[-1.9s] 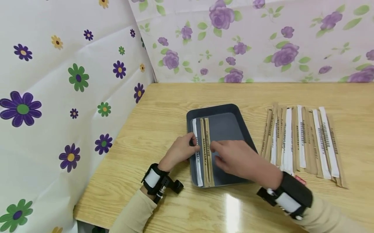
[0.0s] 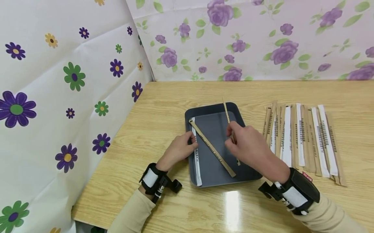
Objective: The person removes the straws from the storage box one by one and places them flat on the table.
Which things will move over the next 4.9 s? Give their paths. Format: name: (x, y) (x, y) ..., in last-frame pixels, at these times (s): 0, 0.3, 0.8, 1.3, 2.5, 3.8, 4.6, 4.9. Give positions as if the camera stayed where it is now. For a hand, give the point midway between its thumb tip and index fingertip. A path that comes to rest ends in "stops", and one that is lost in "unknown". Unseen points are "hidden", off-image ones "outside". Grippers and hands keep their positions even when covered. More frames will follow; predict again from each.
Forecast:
brown paper-wrapped straw: (231, 132) (240, 131) (253, 130) (266, 130) (269, 136) stops
brown paper-wrapped straw: (213, 148) (213, 148) (213, 148) (213, 148) (213, 148) (213, 147) (219, 139) (220, 138)
right hand: (225, 137) (234, 136) (245, 136) (259, 135) (262, 138) (223, 167) (224, 157) (224, 156)

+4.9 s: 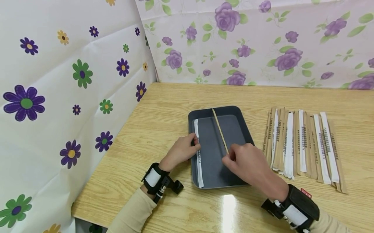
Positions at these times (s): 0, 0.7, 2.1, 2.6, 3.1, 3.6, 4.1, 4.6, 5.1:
brown paper-wrapped straw: (223, 140) (228, 138) (248, 131) (264, 128) (273, 135) stops
right hand: (227, 158) (233, 155) (247, 143) (264, 138) (270, 141) (266, 146) (256, 146) (245, 151) (224, 167)

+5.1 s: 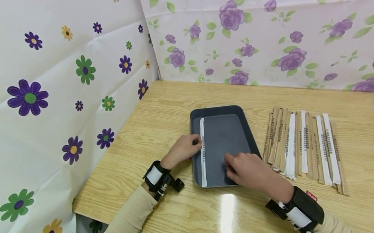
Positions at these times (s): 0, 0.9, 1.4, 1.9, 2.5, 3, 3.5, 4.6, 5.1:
white paper-wrapped straw: (203, 152) (212, 154) (219, 150) (225, 143) (230, 136) (231, 137) (238, 135) (238, 137) (241, 134)
right hand: (226, 167) (208, 176) (223, 173) (226, 169) (227, 163) (228, 163) (232, 161) (231, 163) (233, 160)

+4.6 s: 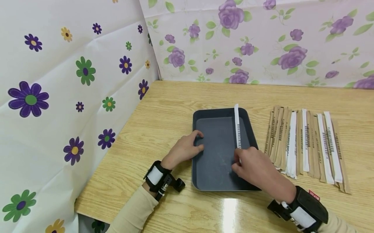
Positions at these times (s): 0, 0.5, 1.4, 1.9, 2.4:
white paper-wrapped straw: (238, 137) (242, 133) (274, 128) (300, 141) (305, 148)
right hand: (232, 163) (234, 159) (263, 154) (285, 162) (295, 164)

